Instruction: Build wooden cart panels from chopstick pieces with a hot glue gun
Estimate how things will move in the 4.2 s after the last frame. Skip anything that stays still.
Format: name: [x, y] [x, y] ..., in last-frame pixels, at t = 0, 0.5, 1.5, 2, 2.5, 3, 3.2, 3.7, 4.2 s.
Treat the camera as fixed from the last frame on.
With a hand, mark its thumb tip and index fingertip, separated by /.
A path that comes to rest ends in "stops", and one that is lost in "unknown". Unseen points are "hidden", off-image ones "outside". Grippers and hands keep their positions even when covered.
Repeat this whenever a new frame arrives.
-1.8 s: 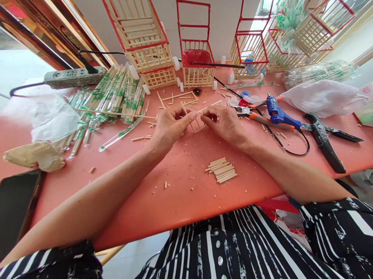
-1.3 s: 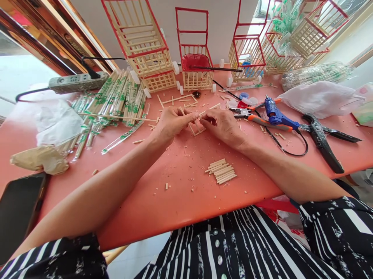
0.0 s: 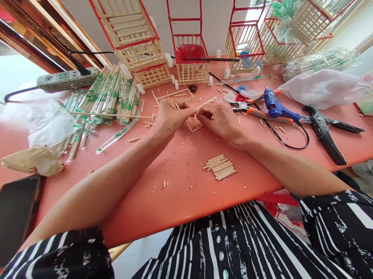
ladder-like wooden chopstick panel: [200, 114] [204, 112] [204, 112] [205, 111] [203, 100] [203, 97] [201, 98] [239, 45] [195, 101]
left hand: [196, 112]/[194, 115] [196, 87]/[191, 110] [203, 117]/[199, 125] [204, 117]/[199, 123] [200, 108]/[196, 112] [179, 84]/[186, 97] [180, 89]/[184, 94] [148, 63]/[146, 71] [151, 62]/[139, 86]
right hand: [199, 115]/[199, 122] [201, 112]/[202, 120] [203, 110]/[204, 117] [202, 104]/[209, 116] [209, 81]/[214, 95] [210, 79]/[214, 92] [212, 74]/[214, 92] [268, 7]/[254, 47] [213, 58]/[212, 89]

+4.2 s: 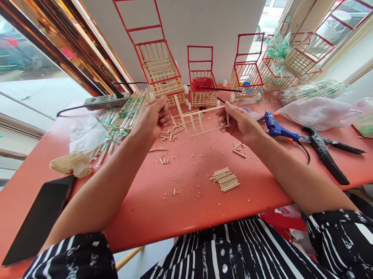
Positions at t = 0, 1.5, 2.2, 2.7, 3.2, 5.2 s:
ladder-like wooden chopstick panel: [205, 122] [203, 127] [194, 113] [202, 136] [215, 151] [196, 142]
left hand: [174, 93]/[163, 110] [192, 121]/[187, 123] [174, 113]/[177, 110] [192, 134]/[190, 129] [205, 103]/[219, 84] [71, 146]/[72, 120]
right hand: [221, 93]/[219, 114] [220, 103]/[220, 112] [292, 59]/[295, 79] unknown

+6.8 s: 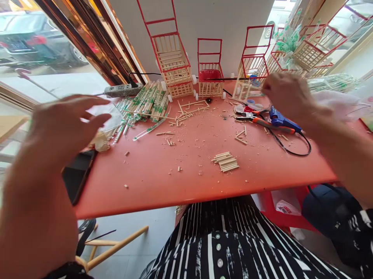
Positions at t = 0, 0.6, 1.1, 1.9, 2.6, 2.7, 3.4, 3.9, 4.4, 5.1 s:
ladder-like wooden chopstick panel: [249, 90] [212, 121] [216, 123] [217, 125] [220, 128] [221, 128] [220, 129] [219, 129] [208, 106] [227, 105]
left hand: [105, 104]/[112, 103] [197, 111]/[192, 117] [205, 115]/[200, 117] [206, 120]/[204, 122] [210, 122]/[206, 124] [210, 122]/[207, 124] [209, 124]/[207, 125] [207, 123]/[206, 124] [191, 106]/[188, 109] [194, 107]/[192, 107]
right hand: [264, 89]/[264, 89] [222, 111]/[220, 115] [219, 112]/[222, 119] [217, 114]/[217, 117] [218, 110]/[217, 119] [218, 110]/[217, 117] [218, 117]/[222, 123] [216, 118]/[221, 123] [234, 93]/[223, 112] [218, 114]/[220, 121]

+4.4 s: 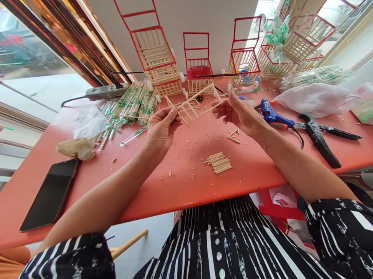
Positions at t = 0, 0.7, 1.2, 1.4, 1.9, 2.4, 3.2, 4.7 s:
ladder-like wooden chopstick panel: [198, 105] [217, 103] [228, 92] [217, 100] [224, 96] [223, 95] [221, 99] [207, 125]
left hand: [180, 106]/[176, 109] [182, 107]/[181, 107] [150, 81]/[143, 104] [149, 84]/[137, 107] [145, 98]/[142, 93] [124, 97]/[123, 85] [203, 118]/[200, 114] [210, 153]/[212, 157]
right hand: [223, 90]/[214, 110] [207, 114]/[211, 120] [218, 102]/[221, 107] [211, 112]/[213, 116] [217, 105]/[219, 109] [217, 106]/[219, 112] [214, 107]/[216, 117] [220, 113]/[221, 115]

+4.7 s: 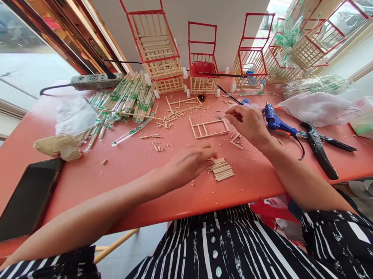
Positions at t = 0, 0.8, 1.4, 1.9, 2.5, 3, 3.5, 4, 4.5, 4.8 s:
short wooden chopstick piece: hidden [214, 135] [206, 134] [205, 135] [211, 127] stops
left hand: [212, 159]/[213, 163] [217, 144]/[210, 140] [213, 134]/[205, 137] [214, 134]/[208, 141] [201, 130]/[200, 134] [199, 130]/[198, 134] [198, 130]/[198, 135] [198, 129]/[198, 134] [195, 127]/[197, 131] [202, 135]/[199, 119]
right hand: [224, 115]/[223, 118] [218, 119]/[216, 128] [206, 142]/[200, 133] [204, 149]/[200, 134] [208, 134]/[207, 121] [209, 133]/[208, 122] [209, 133]/[208, 122] [216, 122]/[216, 125] [216, 124]/[217, 127] [216, 126]/[216, 131]

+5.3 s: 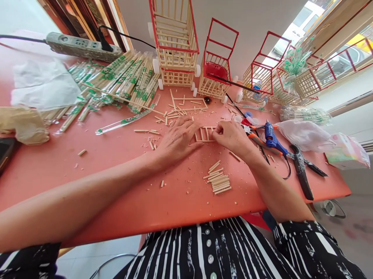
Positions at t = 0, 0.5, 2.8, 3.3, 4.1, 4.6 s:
short wooden chopstick piece: [212, 133] [211, 135] [213, 140] [209, 134] [213, 121] [208, 119]
black cutting shears: [300, 164] [300, 164] [300, 164] [301, 167] [241, 136] [224, 130]
left hand: [204, 143]/[203, 132] [204, 141]/[200, 136] [221, 147]/[211, 145] [218, 138]/[209, 140] [221, 121]/[216, 129] [214, 120]/[209, 129]

